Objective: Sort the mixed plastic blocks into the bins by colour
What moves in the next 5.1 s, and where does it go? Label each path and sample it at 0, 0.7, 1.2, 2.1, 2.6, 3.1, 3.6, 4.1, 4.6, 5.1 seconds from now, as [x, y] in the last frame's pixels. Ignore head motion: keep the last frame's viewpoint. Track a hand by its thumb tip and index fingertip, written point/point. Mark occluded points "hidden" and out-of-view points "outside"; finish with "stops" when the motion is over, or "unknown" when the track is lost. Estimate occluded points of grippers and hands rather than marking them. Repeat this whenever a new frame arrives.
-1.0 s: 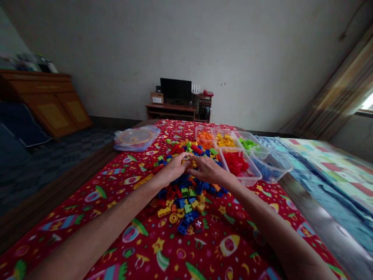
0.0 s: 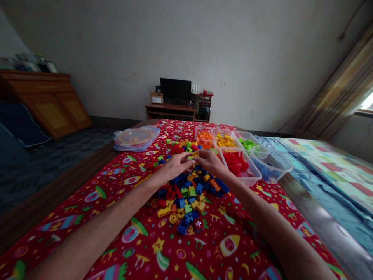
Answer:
small yellow block: [193, 157] [191, 157] [204, 143] hidden hidden hidden hidden hidden hidden hidden
red block: [196, 149] [196, 149] [196, 149] [196, 149] [194, 147] [199, 143] [232, 144] hidden hidden hidden
red block: hidden hidden [177, 150] hidden hidden [176, 144] [190, 148] [199, 150] [230, 145] hidden
left hand: [197, 162]/[197, 156] [195, 166]/[194, 154] [191, 170]/[197, 160] [179, 159]/[184, 156] [180, 150]/[187, 149] [180, 145]/[181, 144] [195, 152]/[194, 145] [203, 153]/[200, 146] [177, 151]/[178, 151] [172, 165]/[173, 166]
right hand: [194, 159]/[193, 161] [192, 162]/[189, 158] [204, 148]/[202, 146] [204, 162]/[201, 163] [201, 149]/[198, 146] [205, 149]/[204, 149] [236, 148]/[233, 150] [213, 145]/[209, 146] [235, 149]/[231, 149] [226, 145]/[222, 145]

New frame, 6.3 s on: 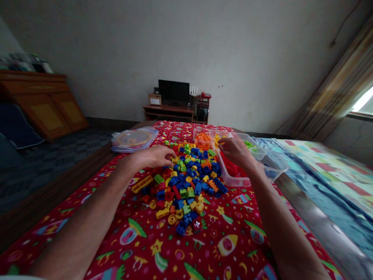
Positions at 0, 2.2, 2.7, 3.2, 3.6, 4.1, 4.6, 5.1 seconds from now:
left hand: [171, 165]/[173, 162] [166, 153]/[167, 152] [169, 168]/[176, 167] [179, 172]/[183, 168] [180, 166]/[182, 165] [181, 161]/[181, 158] [178, 162]/[178, 156] [179, 160]/[178, 164]
right hand: [220, 146]/[218, 147] [229, 149]/[226, 145] [207, 167]/[204, 167] [197, 169]/[193, 164] [197, 164]/[193, 161] [188, 163]/[186, 159] [185, 164]/[184, 162] [185, 164]/[183, 163]

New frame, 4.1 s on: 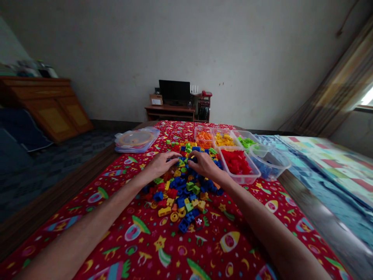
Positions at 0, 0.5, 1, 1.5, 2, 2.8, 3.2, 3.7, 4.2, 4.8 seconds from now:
bunch of blue blocks: hidden hidden [190, 160] [178, 163] [248, 138] hidden hidden hidden hidden hidden
pile of mixed plastic blocks: [185, 183] [185, 183] [185, 183] [185, 183] [185, 183] [185, 173] [185, 182] stops
left hand: [182, 159]/[183, 157] [179, 160]/[180, 155] [180, 158]/[180, 162] [182, 152]/[186, 153] [181, 153]/[184, 152] [207, 214]/[214, 206] [192, 176]/[192, 168] [185, 172]/[191, 168] [184, 164]/[186, 162] [188, 165]/[189, 161]
right hand: [189, 161]/[188, 157] [186, 162]/[185, 160] [187, 162]/[184, 161] [176, 172]/[176, 165] [243, 140]/[243, 137] [211, 154]/[208, 155] [204, 171]/[195, 165] [200, 170]/[197, 170] [187, 174]/[187, 174] [192, 171]/[189, 170]

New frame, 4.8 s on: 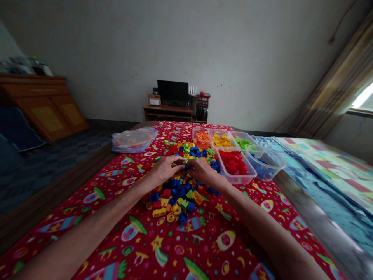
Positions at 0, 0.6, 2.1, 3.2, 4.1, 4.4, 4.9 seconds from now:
bunch of blue blocks: hidden [188, 164] hidden [202, 167] [193, 167] [195, 162] [200, 157]
left hand: [186, 166]/[187, 162] [186, 162]/[182, 150] [183, 176]/[187, 171] [187, 171]/[190, 169] [194, 170]/[192, 166] [189, 169]/[191, 167] [189, 168]/[190, 168]
right hand: [190, 171]/[187, 171] [177, 173]/[180, 167] [192, 185]/[191, 176] [204, 169]/[197, 170] [188, 159]/[188, 165] [189, 166]/[191, 163] [192, 160]/[193, 163]

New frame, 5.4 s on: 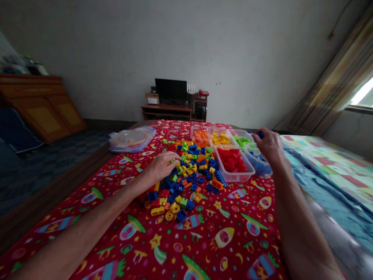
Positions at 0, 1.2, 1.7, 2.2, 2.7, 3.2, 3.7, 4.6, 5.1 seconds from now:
pile of mixed plastic blocks: [182, 180] [186, 174] [190, 173] [187, 165] [187, 171] stops
left hand: [179, 161]/[182, 162] [186, 203]/[186, 172] [199, 161]/[196, 145] [199, 201]/[209, 200] [193, 155]/[193, 153] [176, 159]/[180, 156] [187, 156]/[187, 151] [187, 167]/[188, 163] [191, 157]/[191, 153]
right hand: [253, 135]/[253, 136] [218, 144]/[215, 147] [213, 148]/[212, 153] [213, 150]/[212, 155] [210, 157]/[207, 161] [204, 163]/[203, 166] [193, 164]/[192, 160] [206, 153]/[204, 155] [198, 165]/[197, 162]

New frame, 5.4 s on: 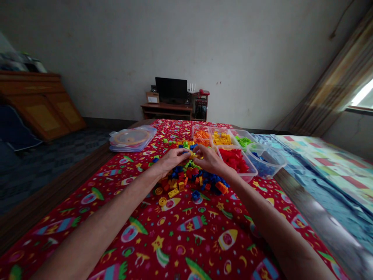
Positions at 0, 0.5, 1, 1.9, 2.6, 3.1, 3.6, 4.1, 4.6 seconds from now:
small yellow block: [193, 155] [203, 156] hidden hidden hidden hidden hidden hidden hidden
small yellow block: hidden hidden hidden hidden [190, 156] [210, 147] hidden hidden hidden
left hand: [194, 155]/[194, 155] [185, 157]/[187, 155] [189, 164]/[192, 155] [191, 162]/[191, 158] [192, 158]/[191, 154] [187, 157]/[188, 156] [181, 157]/[183, 155] [181, 159]/[186, 154] [184, 159]/[189, 152]
right hand: [194, 159]/[192, 152] [205, 159]/[202, 161] [211, 139]/[208, 140] [200, 158]/[198, 160] [197, 161]/[196, 152] [207, 152]/[208, 152] [207, 141]/[205, 142] [194, 166]/[192, 163] [201, 167]/[197, 165]

